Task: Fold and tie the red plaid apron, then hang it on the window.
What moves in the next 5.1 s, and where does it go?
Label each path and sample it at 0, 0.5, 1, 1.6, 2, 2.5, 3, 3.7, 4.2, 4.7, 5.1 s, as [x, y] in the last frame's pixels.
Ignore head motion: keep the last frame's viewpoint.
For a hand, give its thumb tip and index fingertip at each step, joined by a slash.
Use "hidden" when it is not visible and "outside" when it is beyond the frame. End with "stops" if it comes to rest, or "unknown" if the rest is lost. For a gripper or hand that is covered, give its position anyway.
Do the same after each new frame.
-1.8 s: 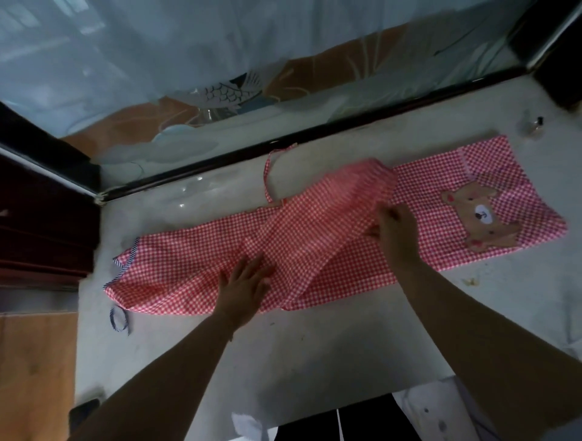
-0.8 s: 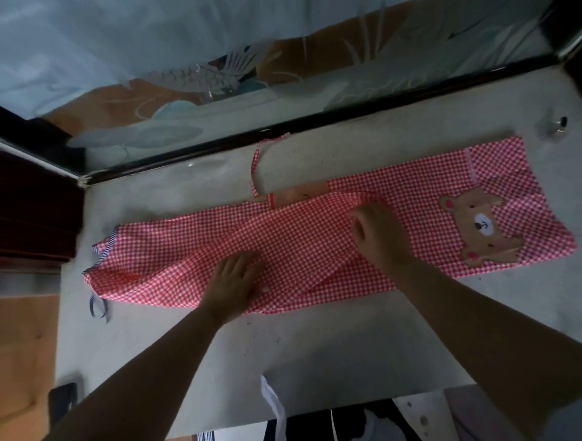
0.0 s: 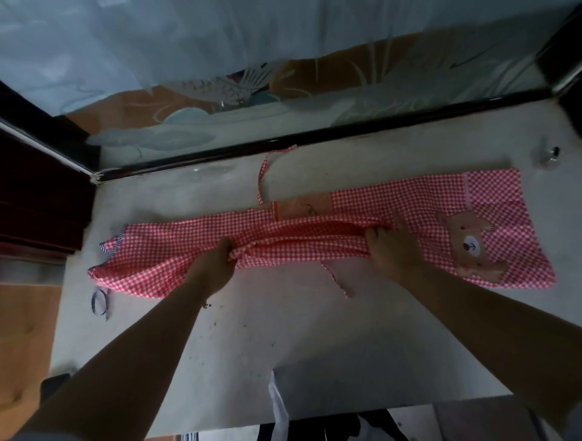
red plaid apron: [323, 235] [309, 237] [306, 235] [309, 235] [311, 234] [322, 232] [322, 233] [311, 237] [309, 235] [303, 235] [290, 236]
left hand: [235, 254]/[235, 244] [227, 238]/[220, 237] [266, 233]/[269, 209] [324, 237]/[315, 210] [329, 238]/[320, 210] [331, 238]/[321, 210] [329, 238]/[319, 210] [289, 249]/[281, 231] [178, 264]/[171, 263] [130, 271]/[132, 261] [104, 256]/[111, 240]
right hand: [370, 256]/[373, 239] [352, 224]/[359, 220] [340, 213]/[351, 209] [407, 213]/[409, 206] [483, 191]/[486, 191] [366, 212]/[364, 190] [445, 194]/[448, 180] [290, 244]/[311, 231] [263, 248]/[307, 219] stops

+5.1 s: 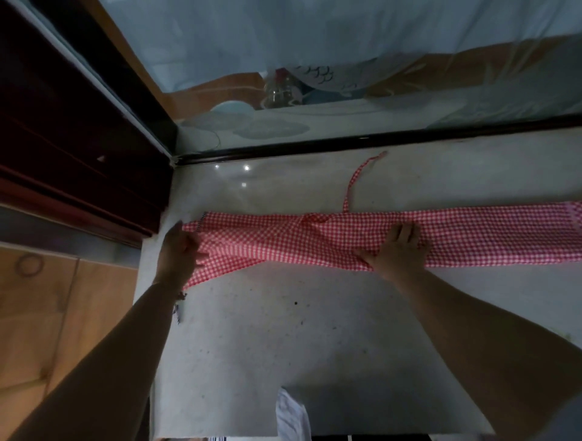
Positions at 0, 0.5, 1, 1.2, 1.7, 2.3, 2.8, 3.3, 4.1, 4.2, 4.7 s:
red plaid apron: [396, 239] [394, 240] [394, 240] [391, 240] [395, 239] [396, 239] [394, 239] [392, 238] [411, 237] [415, 237] [463, 238]
left hand: [198, 243]/[206, 227] [189, 240]/[190, 237] [165, 232]/[159, 222] [234, 232]/[224, 218] [238, 237]/[224, 229] [302, 253]/[295, 226] [263, 246]/[249, 220] [241, 227]/[235, 224] [293, 230]/[295, 233] [293, 229]/[297, 233] [397, 256]/[371, 218]
right hand: [354, 249]/[401, 222] [354, 249]/[400, 221] [353, 250]/[400, 220] [353, 249]/[400, 220] [354, 250]/[400, 221] [354, 251]/[395, 219] [306, 244]/[305, 222] [307, 249]/[309, 220] [318, 242]/[316, 220] [329, 236]/[324, 220] [420, 209]/[398, 220]

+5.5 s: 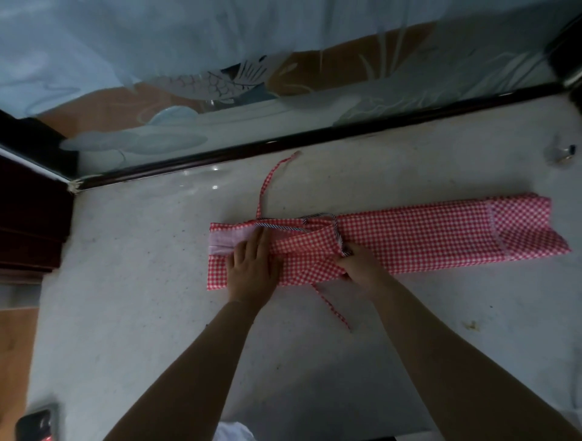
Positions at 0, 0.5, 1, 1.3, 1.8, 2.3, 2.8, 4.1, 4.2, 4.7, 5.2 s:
red plaid apron: [382, 243] [385, 242] [383, 242] [385, 240] [382, 242] [382, 243] [385, 242] [377, 235] [374, 233] [362, 231] [338, 222]
left hand: [281, 254]/[266, 234] [291, 263]/[285, 231] [295, 268]/[292, 230] [295, 269]/[293, 230] [298, 275]/[294, 229] [298, 270]/[296, 227] [282, 245]/[266, 224] [252, 250]/[247, 245] [253, 259]/[248, 251] [278, 306]/[297, 285] [293, 299]/[303, 280]
right hand: [330, 253]/[327, 251] [296, 212]/[326, 213] [324, 209]/[330, 207] [323, 205]/[317, 195] [346, 166]/[342, 171] [386, 157]/[393, 150] [288, 248]/[301, 238] [294, 267]/[302, 235] [297, 260]/[307, 233] [304, 255]/[311, 229] [301, 334]/[301, 310]

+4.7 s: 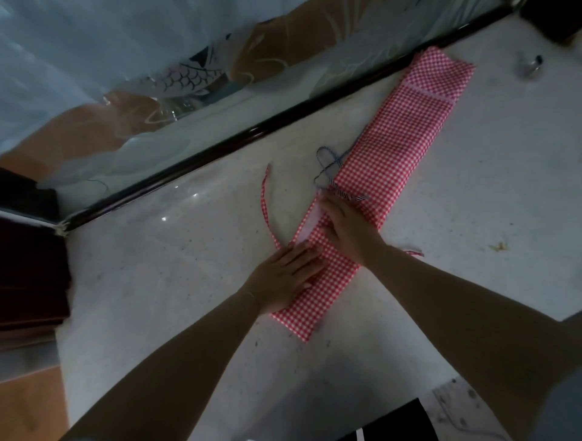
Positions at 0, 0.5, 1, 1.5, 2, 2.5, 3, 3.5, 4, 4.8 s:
red plaid apron: [371, 186] [346, 185] [353, 170] [365, 158] [376, 147] [385, 144] [386, 155] [391, 153] [389, 150] [395, 130]
left hand: [309, 286]/[322, 259] [323, 273]/[325, 254] [282, 247]/[300, 240] [308, 242]/[299, 241] [311, 231]/[315, 233] [328, 225]/[336, 228] [253, 239]/[256, 208] [355, 232]/[325, 210] [363, 244]/[370, 219] [363, 219]/[365, 203]
right hand: [321, 227]/[320, 201] [341, 305]/[335, 280] [339, 263]/[344, 283] [351, 230]/[360, 259] [365, 214]/[378, 239] [383, 207]/[396, 229] [380, 251]/[385, 258] [384, 229]/[391, 203] [380, 239]/[391, 205] [381, 236]/[384, 210]

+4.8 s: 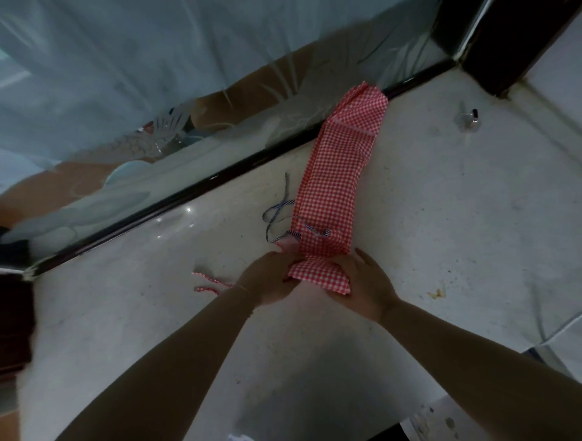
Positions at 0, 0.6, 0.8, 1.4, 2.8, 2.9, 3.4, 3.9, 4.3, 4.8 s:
red plaid apron: [332, 186] [331, 188] [331, 188] [337, 187] [319, 210] [317, 211] [318, 221] [313, 230] [307, 234] [309, 240]
left hand: [303, 270]/[308, 253] [279, 262]/[290, 237] [294, 252]/[293, 242] [259, 237]/[255, 244] [312, 240]/[294, 234] [307, 230]/[293, 234] [310, 226]/[301, 225] [316, 240]/[314, 215] [332, 265]/[326, 237] [327, 289]/[331, 265]
right hand: [319, 287]/[326, 259] [329, 247]/[347, 236] [332, 245]/[349, 234] [328, 293]/[322, 251] [330, 240]/[349, 225] [329, 240]/[348, 225] [334, 253]/[346, 239] [327, 251]/[346, 241] [322, 218]/[330, 232] [292, 181]/[304, 171]

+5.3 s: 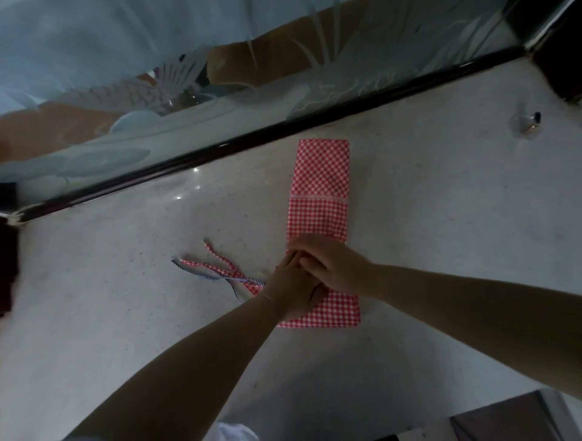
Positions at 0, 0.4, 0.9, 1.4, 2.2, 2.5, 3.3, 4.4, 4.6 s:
red plaid apron: [318, 233] [320, 235] [318, 235] [338, 248] [338, 249] [335, 250] [320, 253] [290, 276] [278, 295]
left hand: [327, 282]/[333, 263] [329, 279]/[338, 261] [307, 292]/[310, 261] [301, 250]/[300, 255] [307, 290]/[313, 262] [307, 286]/[312, 276] [298, 304]/[318, 268] [284, 287]/[282, 288] [295, 301]/[271, 279]
right hand: [305, 253]/[294, 243] [334, 195]/[332, 180] [338, 321]/[333, 276] [343, 270]/[359, 254] [356, 267]/[373, 255] [368, 256]/[368, 259] [315, 316]/[326, 271] [313, 276]/[325, 273] [299, 297]/[305, 293]

